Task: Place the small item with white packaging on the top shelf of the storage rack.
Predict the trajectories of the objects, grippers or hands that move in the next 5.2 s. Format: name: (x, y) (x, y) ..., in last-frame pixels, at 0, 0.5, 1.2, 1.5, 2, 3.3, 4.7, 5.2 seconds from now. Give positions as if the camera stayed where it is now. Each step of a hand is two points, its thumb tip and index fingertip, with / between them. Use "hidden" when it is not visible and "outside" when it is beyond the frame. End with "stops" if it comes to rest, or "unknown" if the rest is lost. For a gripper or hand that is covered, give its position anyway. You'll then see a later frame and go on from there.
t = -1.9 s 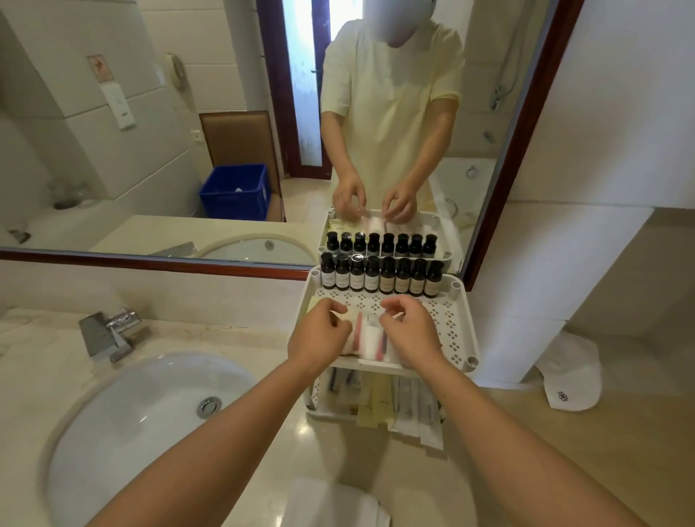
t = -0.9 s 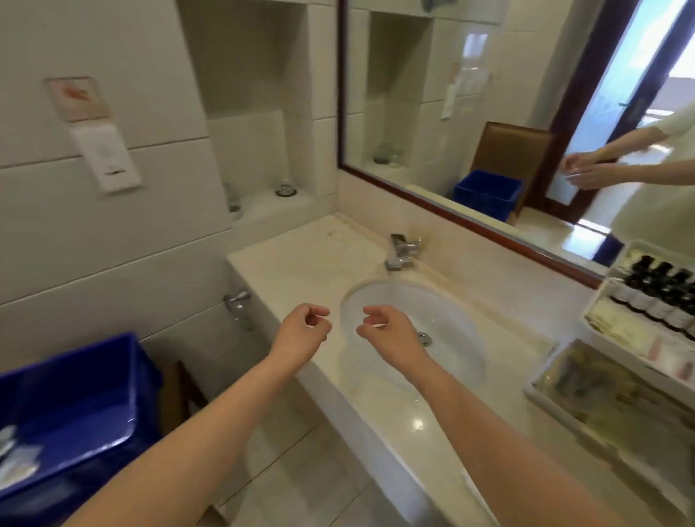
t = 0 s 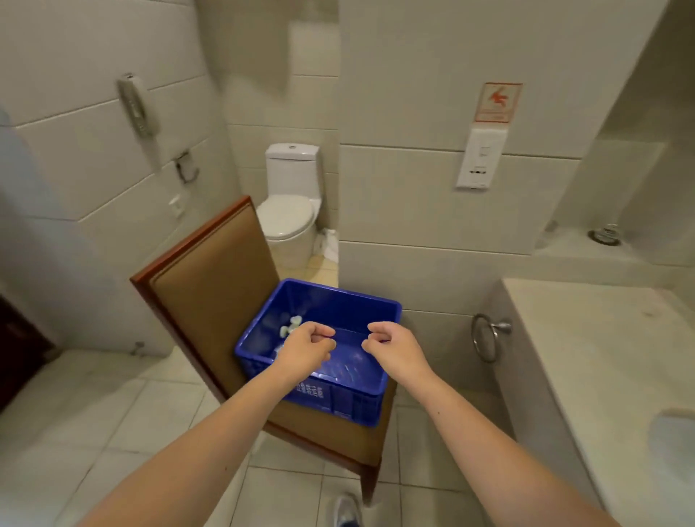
white sachet with pink stripe: (294, 344) (294, 344) (294, 344) (294, 344) (294, 343) (301, 335) (531, 393) outside
white sachet with gray stripe: (291, 355) (291, 355) (291, 355) (291, 355) (291, 355) (311, 340) (573, 415) outside
left hand: (332, 341)/(332, 334) (294, 293)/(294, 288) (281, 326)/(283, 320) (286, 344)/(287, 334) (289, 361)/(289, 335) (300, 337)/(302, 335) (530, 385)/(540, 382) outside
right hand: (363, 340)/(368, 322) (318, 291)/(320, 280) (304, 319)/(309, 315) (304, 338)/(308, 334) (301, 354)/(307, 349) (312, 347)/(316, 342) (586, 433)/(594, 426) outside

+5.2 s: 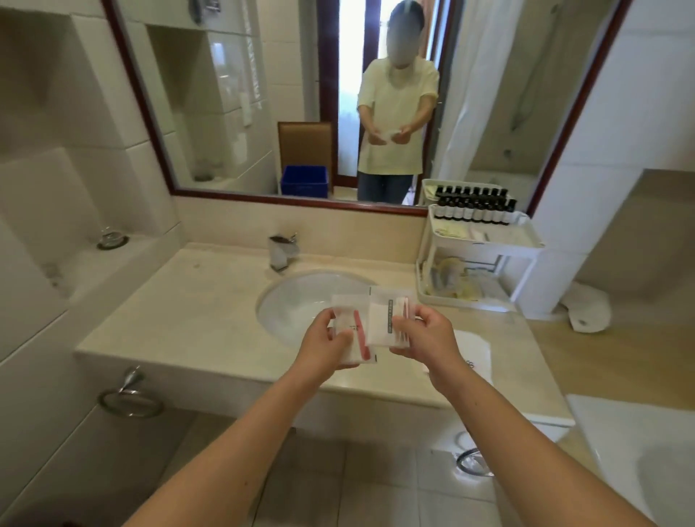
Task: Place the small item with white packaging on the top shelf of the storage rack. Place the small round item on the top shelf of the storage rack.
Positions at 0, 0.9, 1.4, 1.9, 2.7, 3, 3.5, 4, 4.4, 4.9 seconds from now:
white sachet with pink stripe: (352, 328) (448, 236) (484, 211) (500, 212) (490, 225) (490, 226) (492, 224) (494, 221) hidden hidden
white sachet with gray stripe: (389, 318) (475, 244) (506, 222) (521, 206) (493, 240) (491, 242) (494, 241) (494, 241) hidden hidden
left hand: (346, 333)/(348, 313) (440, 245)/(447, 232) (474, 218)/(476, 213) (488, 218)/(486, 216) (482, 233)/(478, 224) (481, 234)/(478, 225) (462, 214)/(464, 214) (364, 265)/(365, 259) (254, 382)/(257, 368) outside
right hand: (396, 321)/(392, 312) (481, 245)/(479, 239) (515, 220)/(508, 220) (532, 205)/(526, 201) (506, 236)/(503, 226) (505, 238)/(505, 232) (479, 217)/(475, 210) (388, 265)/(382, 258) (287, 360)/(275, 352) outside

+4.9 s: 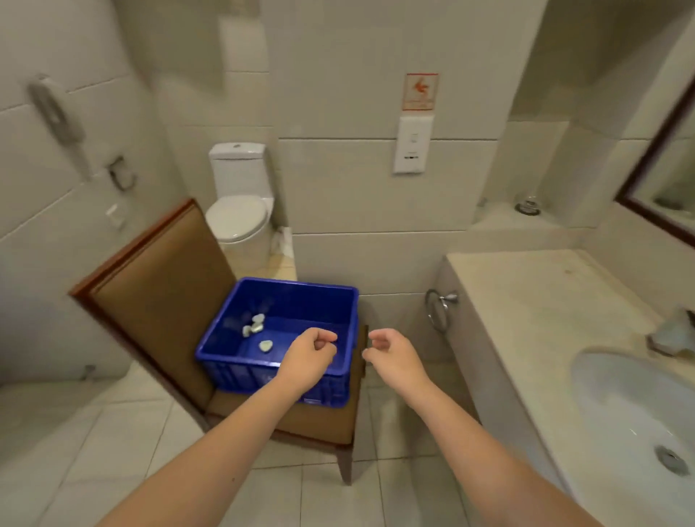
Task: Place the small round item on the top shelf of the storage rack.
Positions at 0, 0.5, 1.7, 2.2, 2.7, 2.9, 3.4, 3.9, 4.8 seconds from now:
small white heart-shaped soap: (265, 346) (265, 346) (265, 346) (265, 346) (266, 344) (267, 345) (253, 344) (245, 343) (248, 337)
small white heart-shaped soap: (247, 330) (247, 330) (247, 330) (247, 330) (247, 330) (247, 330) (247, 330) (246, 330) (263, 317)
left hand: (331, 343)/(335, 336) (254, 313)/(254, 309) (246, 324)/(247, 319) (258, 342)/(261, 333) (266, 347)/(266, 337) (264, 348)/(265, 338) (258, 341)/(253, 340) (249, 339)/(245, 338) (246, 334)/(252, 334)
right hand: (364, 350)/(368, 333) (287, 304)/(289, 290) (273, 320)/(273, 315) (280, 340)/(275, 337) (281, 343)/(275, 339) (282, 342)/(276, 338) (265, 327)/(263, 323) (245, 328)/(247, 324) (258, 315)/(261, 316)

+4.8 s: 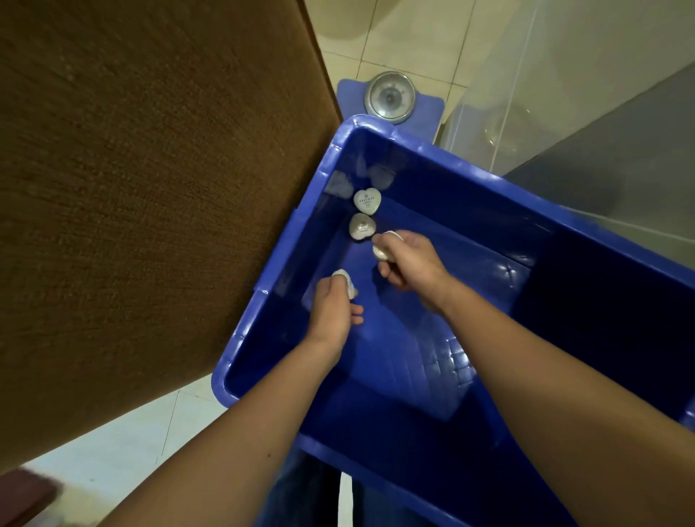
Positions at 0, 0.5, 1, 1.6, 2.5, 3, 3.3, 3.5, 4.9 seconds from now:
small white heart-shaped soap: (344, 284) (418, 327) (624, 451) hidden hidden hidden hidden hidden hidden
small white heart-shaped soap: (387, 246) (478, 333) outside hidden hidden hidden hidden hidden hidden
left hand: (340, 279)/(353, 284) (412, 323)/(430, 327) (654, 476)/(646, 468) unknown
right hand: (376, 239)/(385, 253) (490, 306)/(464, 335) outside unknown

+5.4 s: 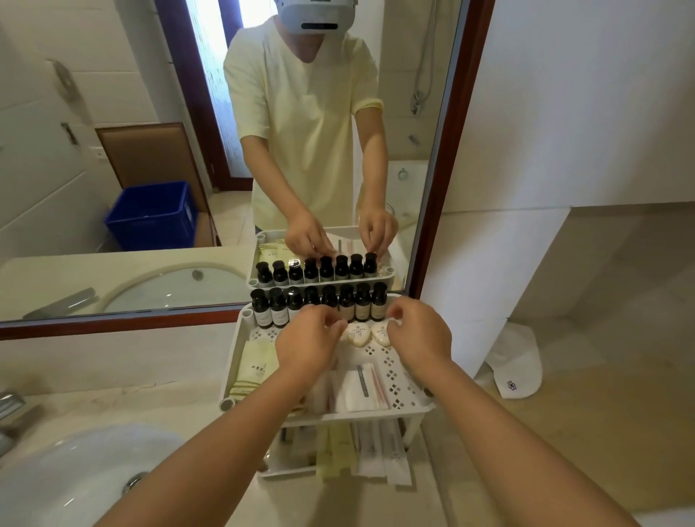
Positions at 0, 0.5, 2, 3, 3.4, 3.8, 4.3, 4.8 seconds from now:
left hand: (344, 316)/(340, 315) (239, 382)/(232, 355) unknown
right hand: (398, 320)/(386, 312) (284, 371)/(280, 357) unknown

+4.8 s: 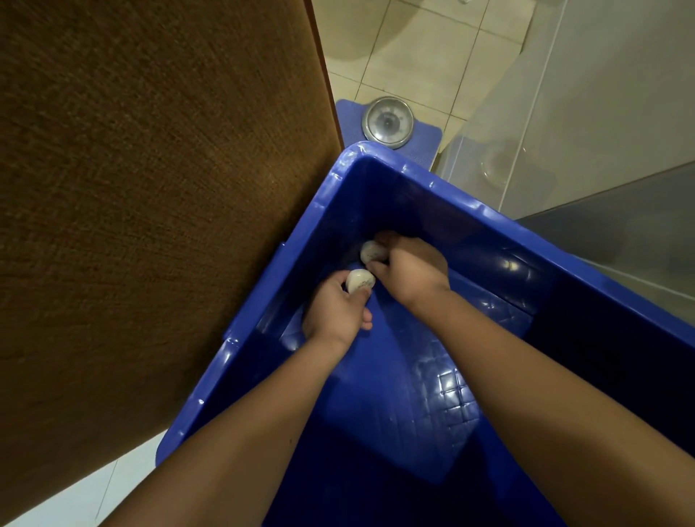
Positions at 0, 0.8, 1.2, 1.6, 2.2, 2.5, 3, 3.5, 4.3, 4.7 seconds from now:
small white heart-shaped soap: (359, 281) (403, 333) (478, 407) outside hidden hidden hidden hidden hidden hidden
small white heart-shaped soap: (374, 253) (444, 356) (525, 454) outside hidden hidden hidden hidden hidden hidden
left hand: (366, 284)/(364, 280) (407, 339)/(410, 313) (497, 427)/(493, 391) outside unknown
right hand: (372, 256)/(375, 243) (445, 358)/(444, 362) (527, 465)/(528, 469) outside unknown

